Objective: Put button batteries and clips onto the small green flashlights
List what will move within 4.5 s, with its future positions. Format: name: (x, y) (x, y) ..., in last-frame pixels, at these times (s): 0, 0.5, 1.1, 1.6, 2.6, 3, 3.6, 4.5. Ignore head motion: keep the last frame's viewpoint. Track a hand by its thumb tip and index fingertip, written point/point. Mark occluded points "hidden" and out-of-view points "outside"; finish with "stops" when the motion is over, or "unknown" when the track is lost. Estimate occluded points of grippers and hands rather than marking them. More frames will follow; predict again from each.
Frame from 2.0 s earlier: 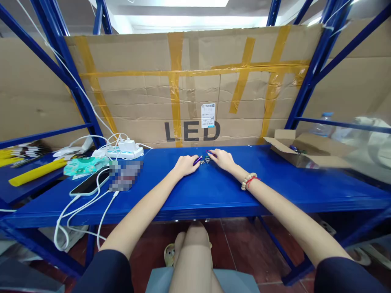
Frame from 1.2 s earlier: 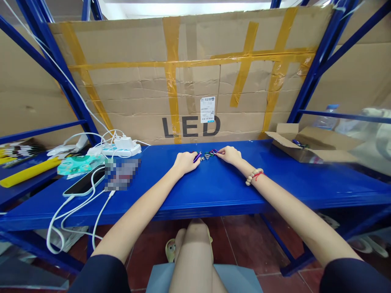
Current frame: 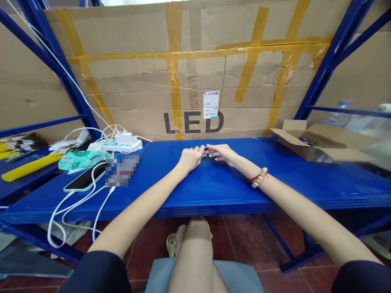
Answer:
left hand: (201, 153)/(202, 147) (206, 152)/(201, 150) (199, 152)/(198, 152) (192, 148)/(196, 148) (190, 149)/(192, 145) (202, 153)/(206, 146) (195, 155)/(199, 151) (190, 153)/(191, 150)
right hand: (206, 145)/(205, 149) (207, 145)/(204, 144) (212, 150)/(212, 152) (215, 148)/(214, 148) (216, 147)/(214, 148) (211, 147)/(212, 142) (201, 158)/(196, 154) (207, 152)/(204, 148)

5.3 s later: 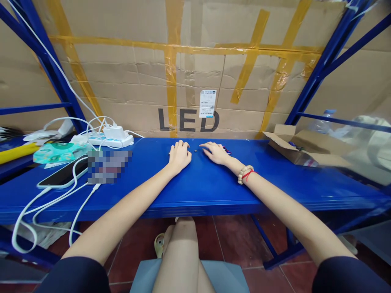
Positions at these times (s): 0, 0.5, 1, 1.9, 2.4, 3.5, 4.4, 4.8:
left hand: (187, 151)/(189, 149) (189, 152)/(193, 152) (184, 152)/(186, 149) (186, 153)/(192, 152) (196, 152)/(194, 155) (197, 152)/(196, 151) (197, 152)/(195, 149) (199, 154)/(197, 152)
right hand: (205, 150)/(200, 147) (208, 151)/(206, 151) (213, 150)/(213, 151) (199, 149)/(198, 149) (197, 152)/(197, 152) (197, 150)/(198, 148) (208, 153)/(210, 150) (211, 153)/(212, 151)

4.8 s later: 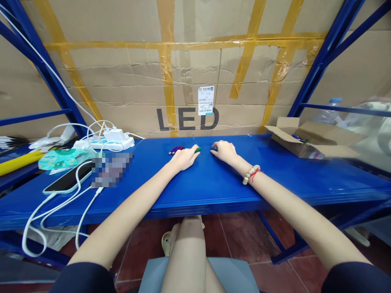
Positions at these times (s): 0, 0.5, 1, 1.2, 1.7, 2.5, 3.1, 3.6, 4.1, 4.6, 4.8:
left hand: (199, 153)/(197, 150) (200, 154)/(199, 151) (200, 154)/(198, 151) (200, 154)/(198, 151) (200, 154)/(199, 152) (198, 151)/(195, 148) (196, 152)/(192, 152) (199, 148)/(199, 146) (197, 146)/(199, 141) (201, 153)/(198, 150) (201, 154)/(197, 153)
right hand: (212, 150)/(213, 148) (214, 150)/(212, 148) (215, 150)/(211, 148) (216, 151)/(210, 147) (215, 151)/(210, 146) (203, 154)/(204, 154) (206, 153)/(211, 154) (206, 153)/(209, 153) (209, 153)/(208, 153) stops

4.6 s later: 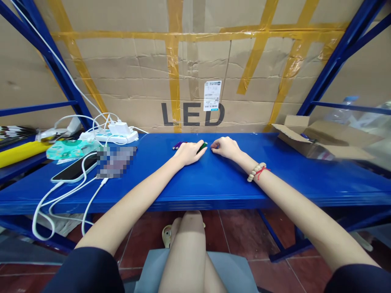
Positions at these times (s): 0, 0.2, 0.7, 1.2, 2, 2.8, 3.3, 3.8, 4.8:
left hand: (206, 148)/(202, 146) (205, 150)/(201, 149) (205, 151)/(201, 150) (204, 151)/(200, 150) (202, 153)/(198, 153) (202, 149)/(197, 148) (203, 149)/(198, 146) (204, 148)/(199, 146) (204, 150)/(199, 149)
right hand: (214, 149)/(212, 148) (213, 150)/(210, 148) (210, 151)/(208, 150) (208, 155)/(208, 154) (205, 155)/(206, 155) (204, 143)/(203, 144) (206, 140)/(206, 140) (215, 147)/(214, 147) (207, 150)/(208, 152)

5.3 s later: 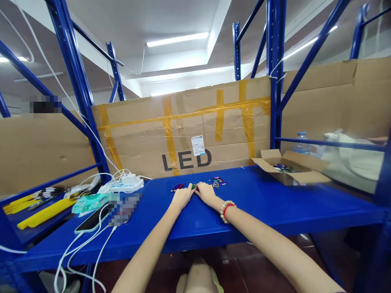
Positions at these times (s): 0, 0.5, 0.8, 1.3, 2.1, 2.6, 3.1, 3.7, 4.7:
right hand: (195, 189)/(196, 190) (196, 192)/(196, 193) (193, 181)/(193, 182) (192, 184)/(193, 184) (190, 181)/(190, 182) (188, 184)/(189, 185) (212, 181)/(217, 180) (214, 185)/(212, 184) (192, 186)/(192, 186)

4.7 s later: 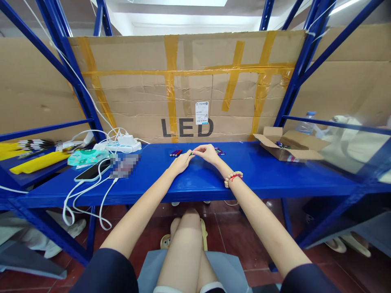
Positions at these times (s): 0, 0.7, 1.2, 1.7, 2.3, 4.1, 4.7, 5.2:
left hand: (194, 155)/(194, 157) (195, 157)/(195, 157) (193, 155)/(193, 154) (190, 151)/(193, 151) (196, 154)/(197, 158) (203, 153)/(205, 139) (188, 150)/(190, 147) (191, 154)/(191, 153)

